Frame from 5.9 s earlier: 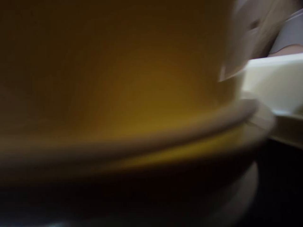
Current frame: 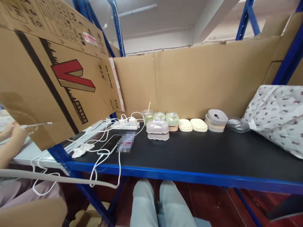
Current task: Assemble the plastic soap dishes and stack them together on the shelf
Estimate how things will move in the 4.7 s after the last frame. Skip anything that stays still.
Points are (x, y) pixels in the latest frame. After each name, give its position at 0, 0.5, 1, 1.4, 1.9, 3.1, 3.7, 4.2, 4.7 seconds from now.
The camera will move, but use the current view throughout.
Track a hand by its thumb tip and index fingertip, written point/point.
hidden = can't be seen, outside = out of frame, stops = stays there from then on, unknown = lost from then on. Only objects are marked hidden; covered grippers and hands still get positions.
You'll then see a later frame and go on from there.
gray slotted soap dish base: (217, 116) (217, 116) (211, 116) (220, 113) (172, 129) (170, 132) (174, 141) (179, 149) (180, 156)
cream soap dish insert: (199, 124) (199, 124) (199, 124) (199, 124) (199, 124) (173, 136) (175, 146) (179, 153) (182, 162)

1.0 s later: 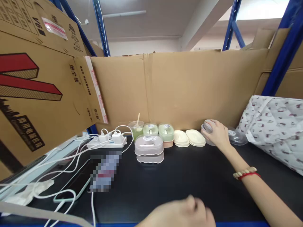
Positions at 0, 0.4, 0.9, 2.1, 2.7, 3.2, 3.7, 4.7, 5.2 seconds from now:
gray slotted soap dish base: (210, 128) (218, 125) (167, 148) (166, 153) (172, 164) (178, 174) (180, 186) (175, 157) (178, 164)
cream soap dish insert: (195, 136) (195, 136) (195, 136) (167, 152) (171, 164) (176, 172) (180, 184) (174, 157) (179, 169)
clear lid with round sticker: (237, 136) (237, 136) (237, 136) (237, 136) (237, 136) (234, 135) (234, 132) (180, 157) (182, 168)
right hand: (204, 128)/(207, 124) (207, 130)/(211, 125) (176, 163)/(172, 151) (187, 154)/(181, 140) (179, 154)/(180, 162) (226, 140)/(230, 128) (225, 135)/(232, 128) (184, 168)/(183, 146) (185, 162)/(176, 153)

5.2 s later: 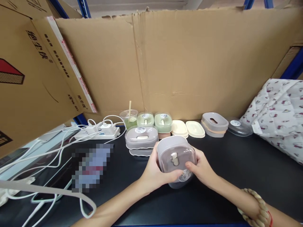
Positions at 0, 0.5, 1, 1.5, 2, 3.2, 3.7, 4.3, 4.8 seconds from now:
gray slotted soap dish base: (174, 159) (175, 159) (174, 160) (174, 161) (176, 162) (178, 168) (176, 162) (177, 158) (179, 161)
clear lid with round sticker: (178, 165) (178, 166) (176, 167) (176, 168) (177, 168) (179, 159) (176, 155) (177, 150) (179, 154)
left hand: (182, 170)/(172, 143) (175, 159)/(171, 143) (177, 162)/(170, 142) (176, 166)/(166, 142) (175, 165)/(170, 148) (163, 152)/(169, 152) (175, 167)/(167, 145) (170, 173)/(162, 145) (173, 175)/(168, 145)
right hand: (182, 164)/(172, 149) (178, 171)/(171, 143) (182, 170)/(170, 143) (179, 170)/(170, 146) (176, 173)/(170, 148) (178, 173)/(171, 147) (179, 182)/(171, 149) (184, 172)/(173, 148) (183, 174)/(173, 151)

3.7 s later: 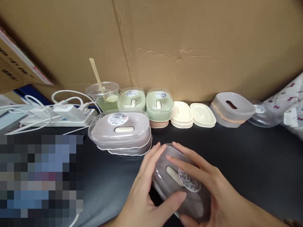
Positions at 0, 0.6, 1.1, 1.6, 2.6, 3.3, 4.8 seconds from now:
gray slotted soap dish base: (179, 184) (180, 168) (182, 174) (182, 169) (180, 168) (178, 148) (181, 153)
cream soap dish insert: (175, 177) (176, 164) (179, 168) (180, 164) (178, 163) (177, 143) hidden
clear lid with round sticker: (182, 178) (181, 161) (185, 167) (185, 163) (182, 163) (180, 141) (182, 148)
gray slotted soap dish base: (233, 106) (233, 106) (233, 106) (233, 106) (233, 106) (233, 106) (168, 172)
left hand: (175, 187)/(165, 147) (166, 186)/(156, 145) (171, 192)/(165, 146) (166, 182)/(170, 145) (172, 182)/(175, 150) (165, 182)/(178, 164) (165, 199)/(171, 178)
right hand: (181, 215)/(170, 159) (189, 191)/(174, 150) (188, 197)/(174, 156) (188, 189)/(175, 152) (190, 188)/(174, 148) (190, 160)/(181, 134) (214, 130)/(204, 120)

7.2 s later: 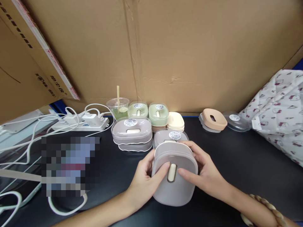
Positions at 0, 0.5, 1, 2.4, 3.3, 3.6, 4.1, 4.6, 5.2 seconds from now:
gray slotted soap dish base: (174, 175) (172, 191) (173, 178) (180, 176) (171, 152) (166, 150) (173, 146) stops
cream soap dish insert: (172, 172) (173, 186) (171, 173) (180, 176) (171, 155) (166, 154) (172, 147) (176, 150) (174, 148)
clear lid with round sticker: (238, 121) (238, 121) (238, 121) hidden (209, 137) (172, 159) (178, 158) (180, 162) (179, 157)
left hand: (170, 160)/(171, 154) (171, 167)/(168, 175) (165, 157)/(173, 161) (175, 171)/(180, 167) (148, 138)/(172, 139) (156, 146)/(169, 142) (168, 158)/(162, 134) (172, 167)/(162, 136) (172, 166)/(162, 135)
right hand: (175, 168)/(171, 148) (196, 130)/(195, 120) (207, 128)/(207, 120) unknown

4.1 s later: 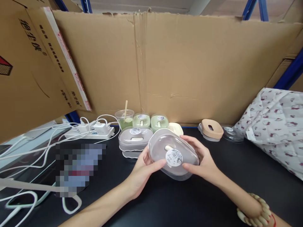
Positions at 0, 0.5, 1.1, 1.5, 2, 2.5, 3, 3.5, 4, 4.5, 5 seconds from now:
gray slotted soap dish base: (172, 153) (174, 155) (173, 153) (174, 154) (174, 156) (174, 160) (169, 167) (168, 166) (166, 164) (167, 166) (169, 172)
cream soap dish insert: (170, 150) (173, 154) (172, 152) (172, 153) (173, 155) (174, 157) (169, 162) (167, 160) (166, 158) (165, 160) (170, 170)
clear lid with round sticker: (174, 156) (176, 160) (175, 157) (176, 159) (175, 162) (175, 153) (174, 157) (172, 155) (170, 154) (171, 156) (175, 175)
left hand: (167, 159)/(163, 141) (171, 169)/(162, 143) (171, 167)/(162, 142) (171, 171)/(160, 139) (170, 173)/(160, 144) (163, 162)/(169, 150) (174, 177)/(172, 148) (174, 178)/(173, 152) (172, 177)/(172, 149) (172, 181)/(174, 153) (172, 191)/(174, 154)
right hand: (180, 165)/(178, 139) (184, 166)/(181, 135) (184, 173)/(181, 132) (189, 169)/(181, 129) (192, 169)/(179, 133) (187, 154)/(175, 138) (184, 175)/(171, 143) (186, 174)/(172, 145) (185, 182)/(174, 144) (186, 186)/(173, 146) (180, 184)/(171, 144)

